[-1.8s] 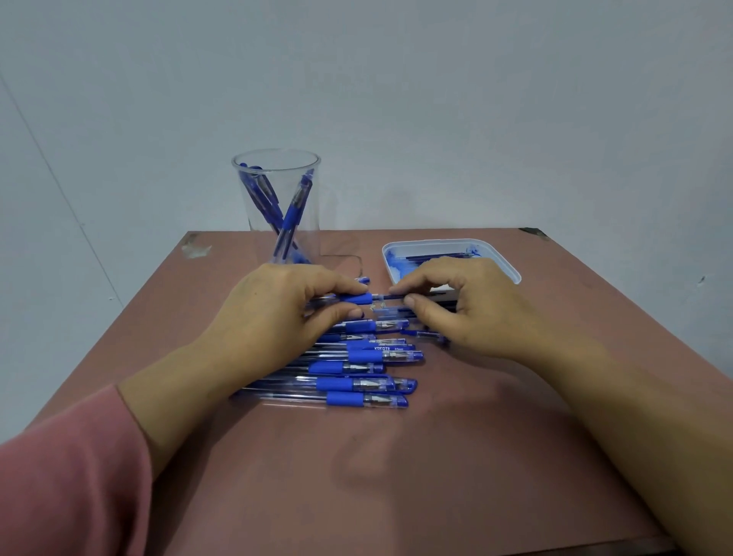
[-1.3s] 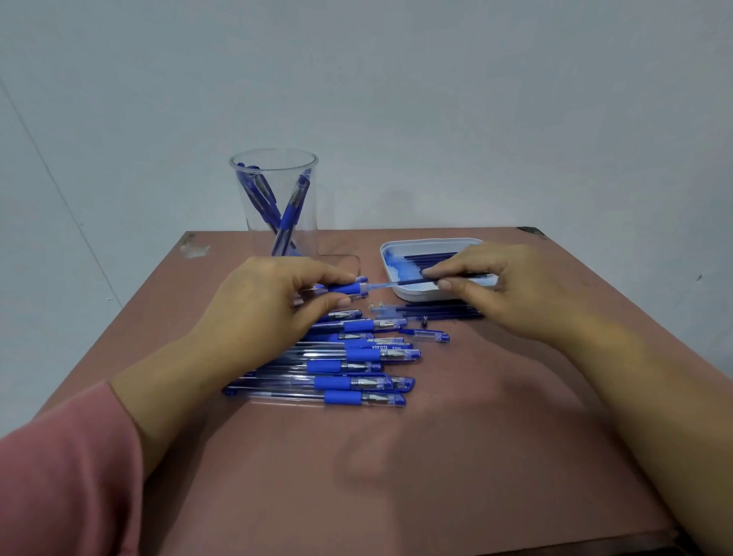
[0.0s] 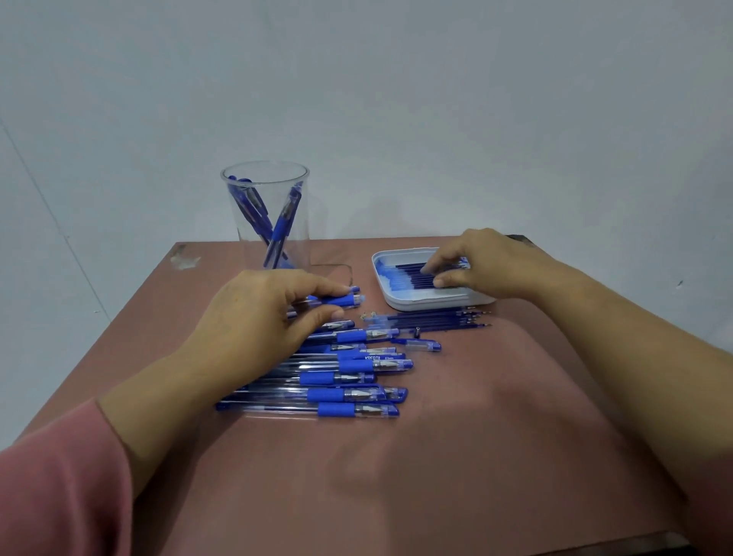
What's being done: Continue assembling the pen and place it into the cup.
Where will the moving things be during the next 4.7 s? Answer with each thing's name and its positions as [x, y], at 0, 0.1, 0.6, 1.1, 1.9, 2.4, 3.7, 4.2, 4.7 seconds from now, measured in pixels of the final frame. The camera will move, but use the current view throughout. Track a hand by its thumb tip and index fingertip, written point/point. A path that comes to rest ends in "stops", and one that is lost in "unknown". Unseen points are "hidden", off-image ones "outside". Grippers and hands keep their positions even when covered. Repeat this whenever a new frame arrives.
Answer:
blue ink refill: hidden hidden hidden hidden [434, 271] [405, 295] [391, 303] [374, 302] [372, 304]
left hand: [342, 308]/[352, 283] [341, 308]/[352, 283] [342, 309]/[353, 283] [344, 307]/[353, 284] [343, 306]/[350, 282] [342, 303]/[348, 279] [353, 315]/[361, 292] stops
right hand: [434, 280]/[421, 270] [433, 285]/[421, 274] [432, 290]/[427, 286] [431, 289]/[427, 283] [424, 281]/[410, 275] [410, 298]/[393, 291] [385, 310]/[371, 291] [403, 304]/[395, 284] [416, 327]/[393, 314]

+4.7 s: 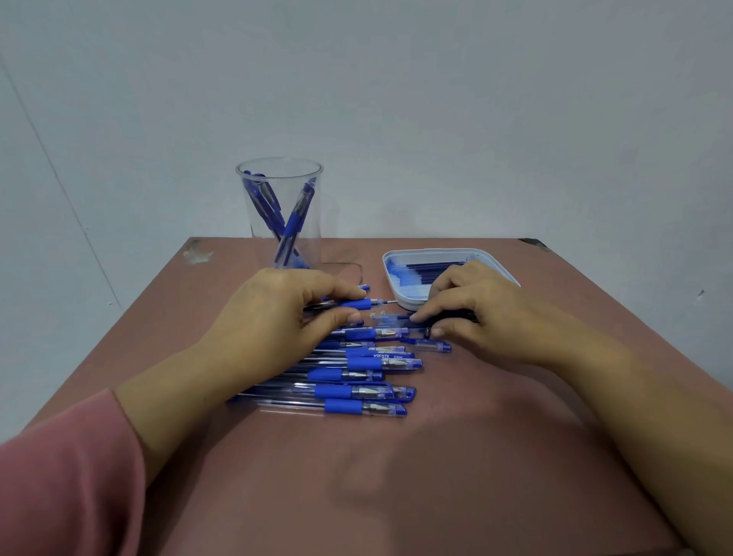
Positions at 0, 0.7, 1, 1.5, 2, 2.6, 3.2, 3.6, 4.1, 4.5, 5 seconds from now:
clear pen with blue grip: [321, 305] [321, 305] [322, 304] [326, 307] [325, 307] [328, 306] [320, 301] [324, 301] [331, 305] [333, 308] [419, 256]
silver cone pen tip: [426, 331] [401, 301] [394, 299] [387, 303] [390, 303] [394, 303] [384, 293] [391, 293] [394, 301] hidden hidden
clear and blue pen cap: [429, 344] [429, 344] [429, 344] [429, 344] [429, 344] [429, 344] [425, 345] [455, 309] [416, 300] [402, 305] [479, 246]
left hand: [365, 313]/[373, 289] [366, 312]/[375, 290] [365, 310]/[372, 288] [370, 313]/[376, 291] [367, 314]/[375, 291] [370, 313]/[378, 288] [355, 307]/[369, 284] [357, 307]/[376, 277] [364, 316]/[377, 288] [366, 314]/[375, 293] [348, 365]/[331, 292]
right hand: [426, 328]/[403, 313] [406, 303]/[400, 294] [393, 307]/[391, 295] [387, 303]/[385, 295] [388, 308]/[382, 285] [390, 306]/[386, 288] [426, 343]/[427, 323] [446, 312]/[446, 313] [412, 305]/[405, 295] [401, 303]/[393, 293] [468, 250]/[462, 240]

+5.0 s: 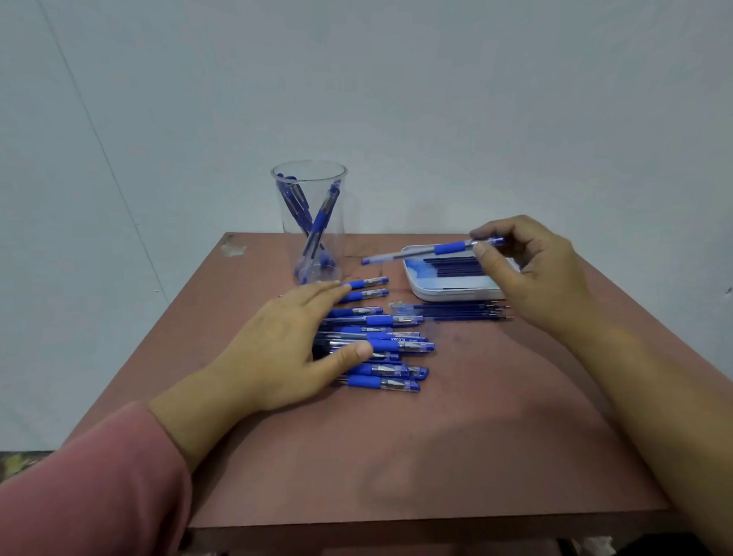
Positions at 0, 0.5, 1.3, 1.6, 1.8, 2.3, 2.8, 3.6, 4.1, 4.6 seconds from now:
clear pen with blue grip: [433, 250] [359, 145] [302, 215] stops
clear pen with blue grip: [339, 287] [339, 287] [339, 287] [324, 285] [341, 270] [386, 281] [374, 290] [370, 301] [361, 296] [362, 298]
clear and blue pen cap: [486, 242] [409, 131] hidden hidden hidden hidden hidden hidden hidden hidden
clear and blue pen cap: [376, 281] [376, 281] [376, 281] [371, 279] [386, 262] [435, 279] [416, 286] [439, 287] [440, 330] [436, 330]
left hand: [368, 343]/[353, 282] [368, 360]/[356, 296] [368, 355]/[356, 295] [368, 355]/[356, 295] [372, 345]/[361, 299] [405, 297]/[410, 274] [398, 307]/[404, 285] [392, 307]/[407, 292] [376, 303]/[397, 282] [385, 305]/[403, 287]
right hand: [477, 245]/[472, 236] [405, 137]/[402, 123] [375, 278]/[364, 269] [372, 281]/[358, 278] [385, 263]/[376, 260] [438, 276]/[422, 272] [414, 292]/[409, 277] [438, 294]/[436, 285] [441, 337]/[433, 325] [411, 294]/[407, 300]

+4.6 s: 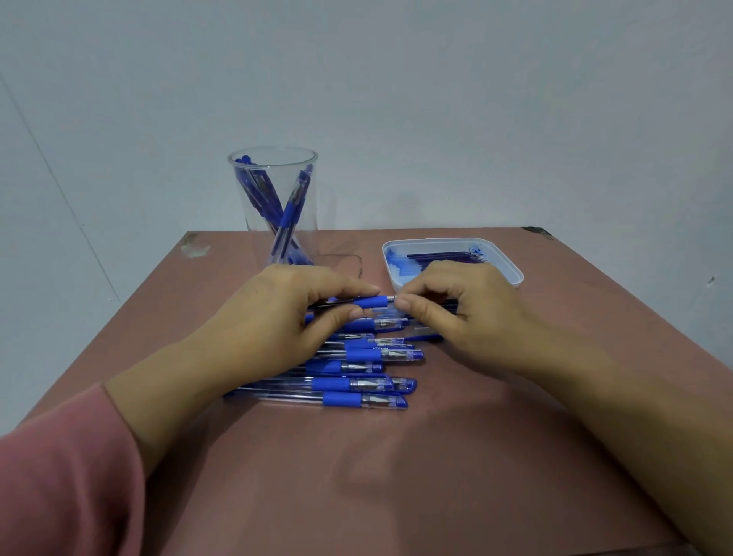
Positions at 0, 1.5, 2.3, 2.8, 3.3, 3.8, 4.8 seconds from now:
clear pen with blue grip: [332, 304] [331, 306] [319, 295] [321, 302] [320, 303] [328, 307] [328, 306]
blue ink refill: hidden hidden [386, 285] [389, 294] [389, 292] [397, 298] [414, 299]
silver cone pen tip: [394, 299] [396, 301] [432, 306] [419, 325] stops
left hand: [364, 309]/[385, 288] [365, 309]/[386, 287] [349, 299]/[367, 273] [353, 305]/[374, 280] [354, 305]/[377, 281] [367, 308]/[385, 286] [361, 311]/[382, 286]
right hand: [395, 296]/[391, 302] [398, 286]/[406, 312] [434, 304]/[421, 307] [429, 310]/[405, 310] [430, 338]/[425, 332] [402, 303]/[395, 294] [420, 304]/[404, 287]

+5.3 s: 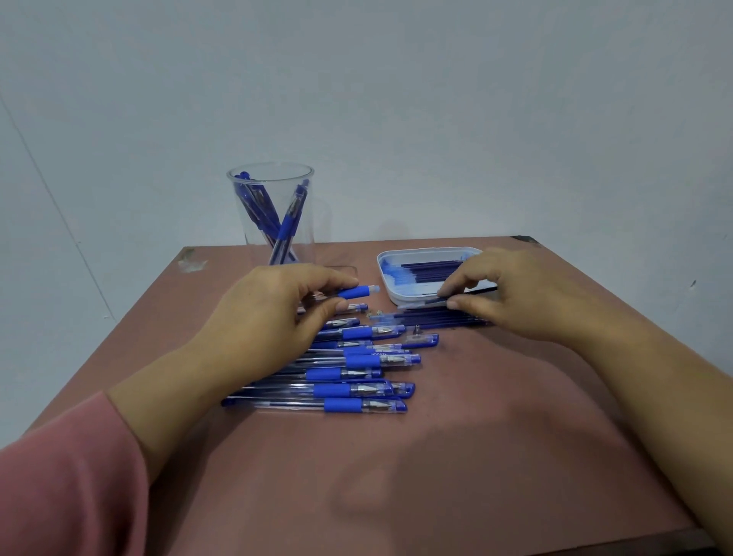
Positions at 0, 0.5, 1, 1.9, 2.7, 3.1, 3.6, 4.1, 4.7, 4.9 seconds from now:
blue ink refill: hidden hidden hidden [425, 262] [422, 287] [415, 291] [407, 289] [396, 292] [385, 293] [386, 293]
right hand: [448, 300]/[436, 295] [448, 275]/[438, 267] [435, 292]/[429, 285] [428, 268]/[423, 263] [423, 296]/[415, 288] [407, 308]/[399, 286] [424, 300]/[419, 284] [414, 296]/[409, 292] [417, 322]/[401, 319] [416, 323]/[402, 320]

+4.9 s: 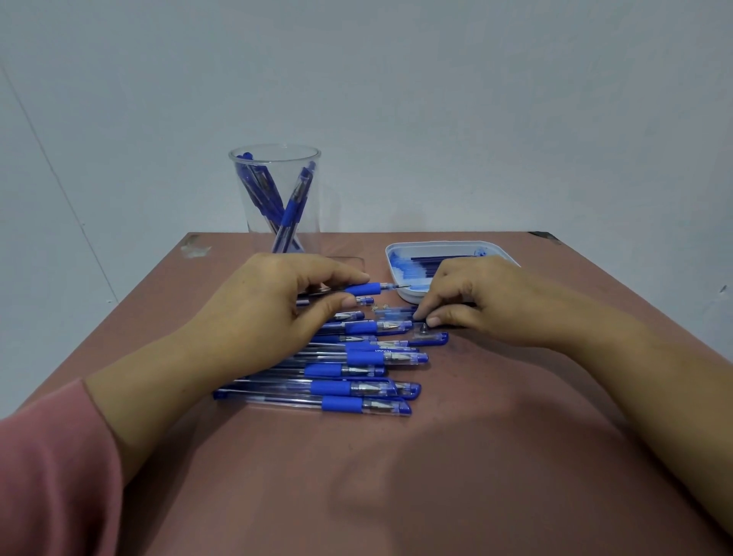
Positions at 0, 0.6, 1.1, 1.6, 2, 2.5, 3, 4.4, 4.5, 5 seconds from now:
silver cone pen tip: [424, 328] [420, 295] [406, 273] [398, 277] [394, 282] [400, 283] [396, 285] [389, 286] [390, 286] [396, 293]
clear and blue pen cap: [428, 339] [428, 339] [428, 339] [428, 339] [428, 339] [428, 339] [428, 339] [423, 339] [429, 331] [417, 291]
right hand: [425, 320]/[410, 315] [428, 291]/[423, 293] [416, 272]/[408, 267] [404, 277]/[401, 277] [396, 282]/[393, 280] [396, 292]/[387, 265] [400, 284]/[400, 282] [423, 344]/[416, 334] [424, 340]/[426, 327] [404, 305]/[406, 289]

